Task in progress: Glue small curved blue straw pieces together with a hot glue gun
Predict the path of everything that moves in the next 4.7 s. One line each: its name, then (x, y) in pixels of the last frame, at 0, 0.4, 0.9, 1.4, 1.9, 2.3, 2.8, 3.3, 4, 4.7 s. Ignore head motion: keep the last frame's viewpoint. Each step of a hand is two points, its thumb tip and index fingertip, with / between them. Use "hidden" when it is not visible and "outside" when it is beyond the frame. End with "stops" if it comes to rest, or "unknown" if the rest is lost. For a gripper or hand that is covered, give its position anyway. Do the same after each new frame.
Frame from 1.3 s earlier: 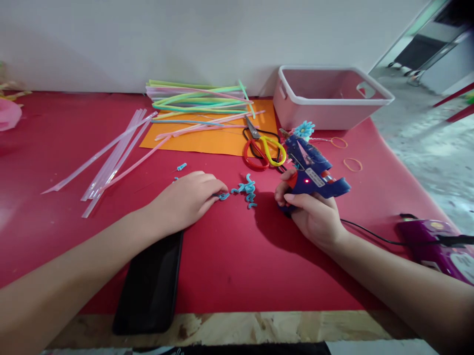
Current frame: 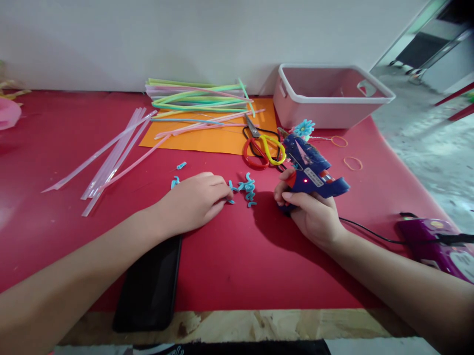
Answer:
blue hot glue gun: (310, 170) (310, 170) (311, 174) (303, 195) (308, 203) (314, 185) (318, 184) (326, 185) (327, 191) (298, 211)
small curved blue straw piece: (230, 201) (234, 193) (249, 196) (259, 204) (258, 202) (255, 201) (260, 203) (263, 200) (255, 188) (243, 182)
left hand: (226, 199)/(229, 202) (229, 195)/(229, 195) (243, 196)/(252, 195) (248, 207)/(265, 199) (264, 206)/(256, 207) (255, 202)/(249, 204) (270, 217)/(257, 213) (260, 204)/(259, 216) (250, 193)/(249, 202) (246, 184)/(242, 192)
right hand: (284, 194)/(286, 182) (283, 194)/(284, 182) (276, 193)/(281, 184) (261, 208)/(269, 204) (261, 215)/(271, 207) (263, 201)/(271, 198) (265, 201)/(278, 199) (270, 199)/(285, 193) (271, 196)/(282, 201) (276, 214)/(281, 206)

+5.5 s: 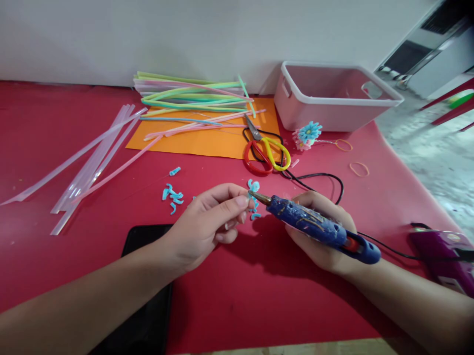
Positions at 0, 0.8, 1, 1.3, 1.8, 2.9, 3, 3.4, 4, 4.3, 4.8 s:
blue hot glue gun: (317, 226) (319, 222) (319, 222) (320, 223) (318, 227) (321, 224) (321, 224) (320, 223) (324, 225) (323, 223) (352, 211)
small curved blue straw piece: (251, 198) (252, 197) (253, 197) (253, 198) (252, 200) (254, 198) (254, 198) (254, 199) (254, 197) (254, 197) (264, 209)
left hand: (255, 200)/(245, 206) (257, 201)/(247, 211) (254, 202)/(248, 212) (256, 207)/(251, 223) (253, 205)/(257, 215) (255, 206)/(246, 218) (256, 206)/(246, 217) (256, 206)/(248, 216) (255, 205)/(250, 215) (254, 204)/(251, 216) (258, 216)/(254, 230)
right hand: (286, 226)/(291, 220) (288, 223)/(293, 218) (290, 223)/(294, 219) (290, 224)/(294, 219) (289, 227)/(293, 224) (289, 225)/(293, 222) (290, 225)/(293, 221) (289, 225)/(292, 221) (290, 227)/(294, 223) (291, 225)/(294, 222) (289, 212)/(291, 213)

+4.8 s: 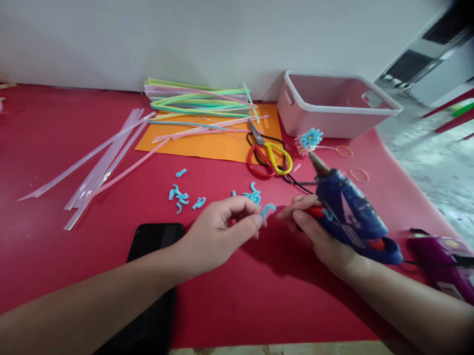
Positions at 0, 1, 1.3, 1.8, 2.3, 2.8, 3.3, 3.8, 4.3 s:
blue hot glue gun: (351, 214) (348, 231) (346, 235) (351, 230) (358, 224) (297, 229) (292, 229) stops
small curved blue straw piece: (267, 210) (272, 229) (270, 232) (270, 231) (267, 216) (245, 186) (247, 193) stops
left hand: (261, 217)/(257, 229) (260, 234)/(266, 237) (266, 237)/(268, 240) (264, 235)/(260, 244) (260, 226)/(255, 233) (242, 195)/(236, 207) (243, 199)/(237, 211) stops
right hand: (291, 214)/(293, 216) (275, 238)/(295, 228) (274, 236)/(292, 232) (277, 231)/(299, 228) (287, 221)/(304, 220) (282, 228)/(283, 224) stops

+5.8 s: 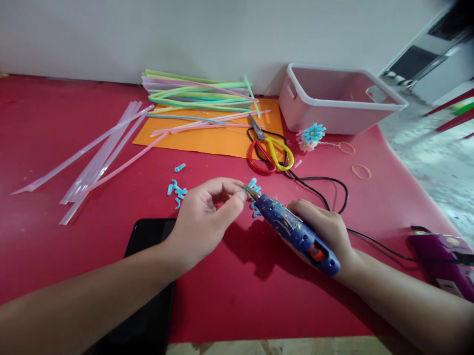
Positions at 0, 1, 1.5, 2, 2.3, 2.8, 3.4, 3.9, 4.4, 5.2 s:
blue hot glue gun: (293, 230) (299, 224) (297, 223) (300, 227) (300, 228) (301, 224) (300, 228) stops

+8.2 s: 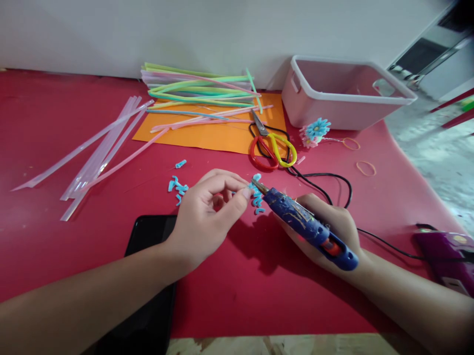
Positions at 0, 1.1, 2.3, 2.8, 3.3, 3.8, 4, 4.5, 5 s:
blue hot glue gun: (305, 223) (311, 231) (299, 227) (303, 229) (298, 226) (298, 227) (301, 233) (299, 228) (299, 229)
left hand: (248, 192)/(247, 201) (249, 192)/(250, 200) (240, 196)/(235, 211) (243, 195)/(239, 205) (241, 194)/(237, 205) (240, 192)/(238, 204) (240, 192)/(238, 203) (242, 195)/(241, 205) (243, 194)/(242, 206)

